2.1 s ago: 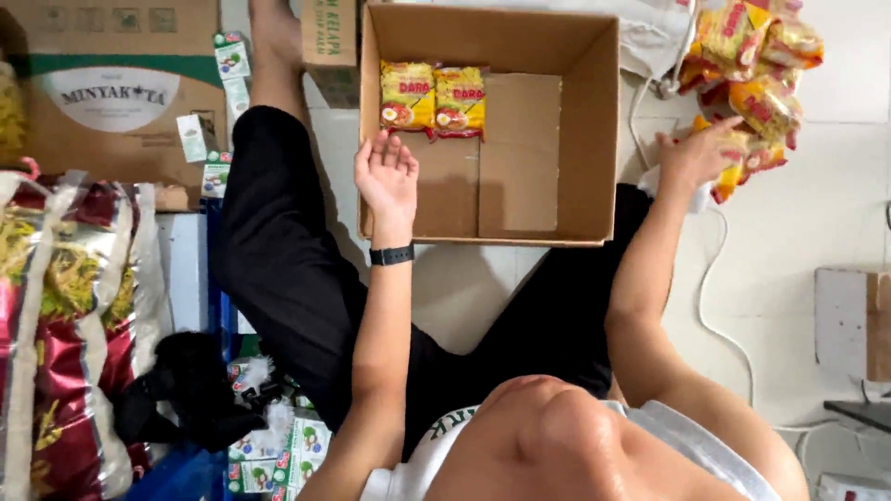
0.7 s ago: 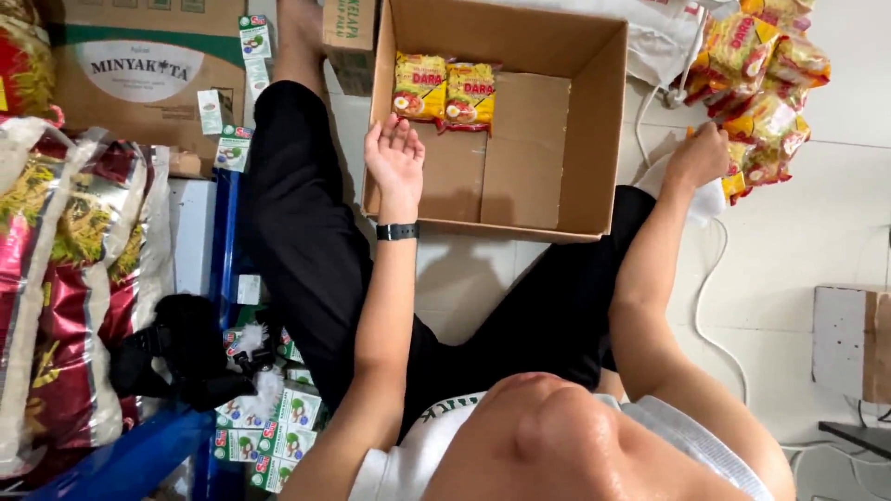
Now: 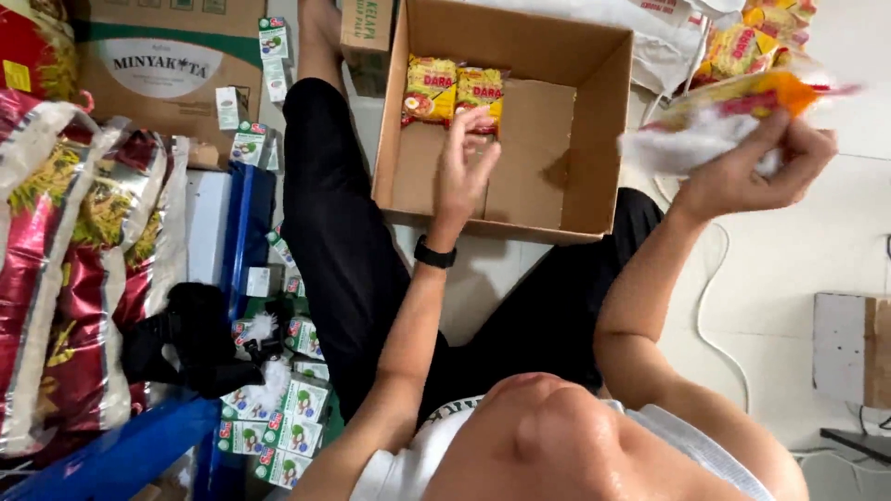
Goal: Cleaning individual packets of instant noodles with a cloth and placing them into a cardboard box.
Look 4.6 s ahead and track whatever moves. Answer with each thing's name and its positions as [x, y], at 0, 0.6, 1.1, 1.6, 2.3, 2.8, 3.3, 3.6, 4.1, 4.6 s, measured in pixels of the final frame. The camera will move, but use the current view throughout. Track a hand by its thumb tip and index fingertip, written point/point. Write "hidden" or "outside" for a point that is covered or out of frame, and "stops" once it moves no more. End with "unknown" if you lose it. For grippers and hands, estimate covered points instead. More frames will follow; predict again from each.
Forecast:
yellow instant noodle packet: [745, 100] [510, 174] [497, 161] [484, 137] [455, 125] [443, 136] [458, 135] [462, 149] [457, 149] [452, 146]
white cloth: [689, 146] [531, 220] [524, 195] [521, 171] [521, 176] [581, 147] [479, 142] [507, 124] [503, 128] [487, 148]
left hand: [494, 147]/[485, 111] [508, 235]/[495, 136] [508, 210]/[482, 122] [504, 191]/[473, 125] [487, 166]/[461, 142] [455, 134]/[447, 123] [480, 158]/[458, 135] [478, 152]/[466, 135] [473, 148]/[468, 133] [451, 134]/[459, 126]
right hand: [789, 114]/[771, 141] [544, 148]/[551, 152] [538, 132]/[539, 132] [554, 124]/[542, 129] [550, 175]/[554, 172] [617, 129]/[604, 89] [484, 161]/[477, 143] [506, 136]/[504, 123] [500, 146]/[501, 130] [482, 167]/[478, 155]

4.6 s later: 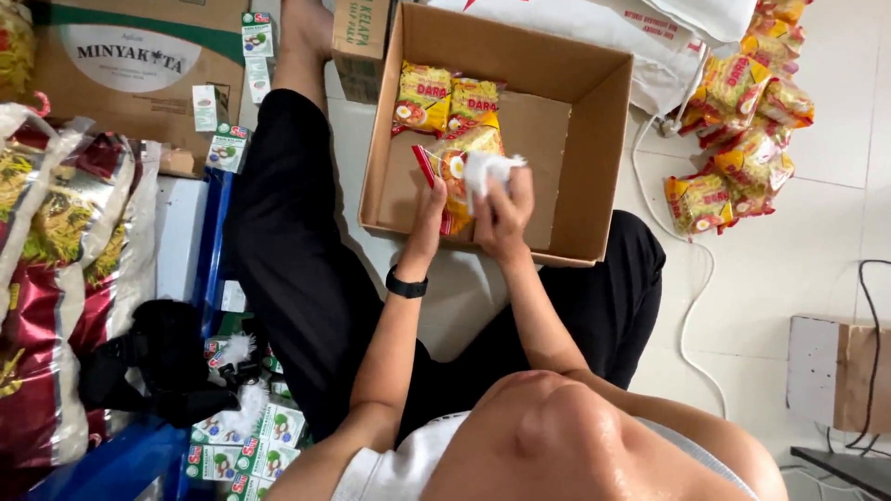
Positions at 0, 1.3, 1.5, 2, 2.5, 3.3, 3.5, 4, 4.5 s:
yellow instant noodle packet: [454, 175] [449, 173] [447, 173] [456, 181] [441, 173] [438, 165] [436, 172] [449, 179] [456, 188]
white cloth: [487, 174] [483, 177] [482, 174] [482, 192] [475, 181] [464, 187] [491, 160] [498, 152] [491, 161]
left hand: [453, 162]/[459, 148] [407, 157]/[441, 146] [403, 158]/[439, 143] [422, 158]/[454, 147] [399, 156]/[424, 135] [387, 153]/[420, 133] [388, 157]/[419, 133] [412, 159]/[438, 140] [437, 150]/[443, 139]
right hand: [481, 192]/[477, 179] [474, 202]/[475, 182] [480, 195]/[478, 179] [476, 213]/[477, 199] [473, 197]/[477, 186] [451, 204]/[453, 197] [491, 173]/[484, 166] [491, 164]/[489, 153] [488, 182]/[481, 166]

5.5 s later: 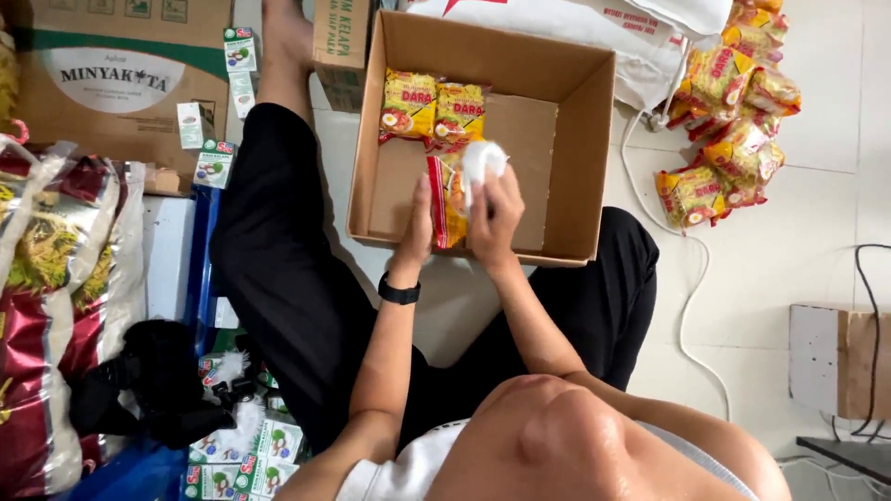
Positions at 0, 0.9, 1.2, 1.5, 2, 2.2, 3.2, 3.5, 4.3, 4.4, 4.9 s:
yellow instant noodle packet: [450, 199] [464, 212] [463, 210] [462, 220] [472, 229] [477, 228] [483, 228] [475, 234] [472, 234] stops
white cloth: [482, 164] [490, 163] [493, 161] [484, 181] [487, 178] [501, 167] [519, 165] [497, 182] [504, 175] [486, 186] [484, 185]
left hand: [426, 169]/[437, 159] [460, 177]/[478, 159] [454, 175]/[477, 163] [464, 180]/[479, 163] [480, 199]/[495, 169] [483, 209]/[498, 185] [485, 213]/[503, 186] [477, 214]/[498, 183] [464, 215]/[485, 181] stops
right hand: [477, 182]/[471, 167] [498, 176]/[487, 173] [505, 170]/[491, 178] [493, 191]/[483, 200] [491, 187]/[486, 192] [504, 169]/[508, 180] [518, 168]/[523, 184] [500, 187]/[505, 203] [498, 192]/[507, 197] [483, 204]/[489, 207] [480, 202]/[490, 206]

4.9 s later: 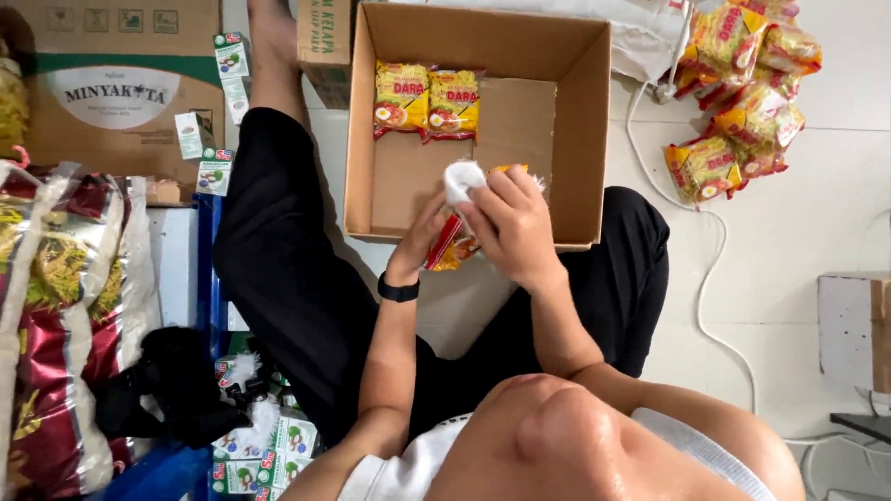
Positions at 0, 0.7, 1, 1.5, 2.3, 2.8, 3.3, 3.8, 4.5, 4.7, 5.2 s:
yellow instant noodle packet: [455, 237] [465, 221] [459, 234] stops
white cloth: [464, 182] [503, 163] [469, 183] [473, 181] [480, 172] [474, 178] [476, 178] [482, 172] [492, 163] [483, 176] [480, 182]
right hand: [460, 201]/[472, 203] [499, 173]/[513, 184] [469, 200]/[479, 207] [474, 194]/[484, 204] [478, 184]/[493, 197] [476, 189]/[484, 201] [478, 188]/[485, 200] [479, 178]/[487, 186] [487, 175]/[494, 180] [478, 188]/[488, 190] [476, 198]/[485, 193]

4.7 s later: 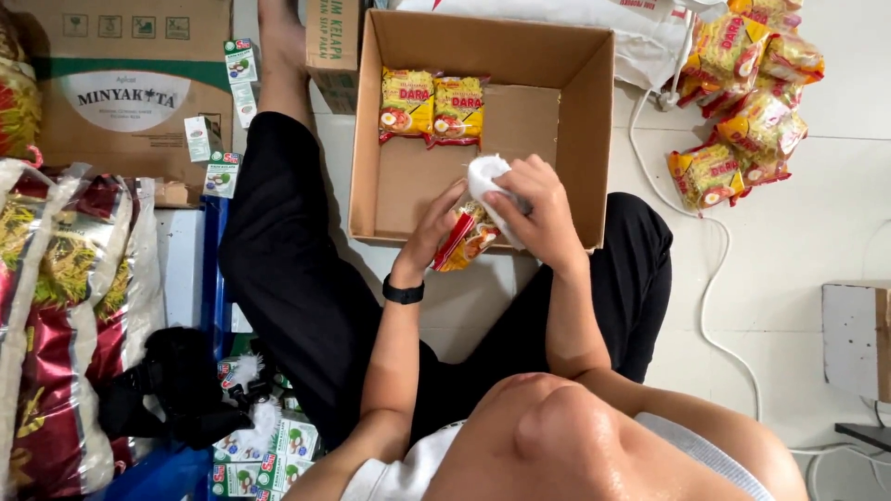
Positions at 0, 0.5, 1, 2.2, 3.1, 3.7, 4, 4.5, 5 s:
white cloth: [489, 180] [486, 185] [483, 186] [478, 166] [470, 161] [470, 168] [478, 159] [475, 169] [479, 161]
left hand: [468, 210]/[486, 172] [465, 215]/[489, 171] [462, 214]/[486, 173] [463, 217]/[473, 173] stops
right hand: [484, 191]/[494, 193] [482, 201]/[490, 197] [478, 200]/[491, 199] [475, 186]/[481, 179] [470, 179]/[476, 170] [469, 185]/[475, 184] [478, 174]/[482, 168] [473, 188]/[477, 183] [478, 175]/[481, 169]

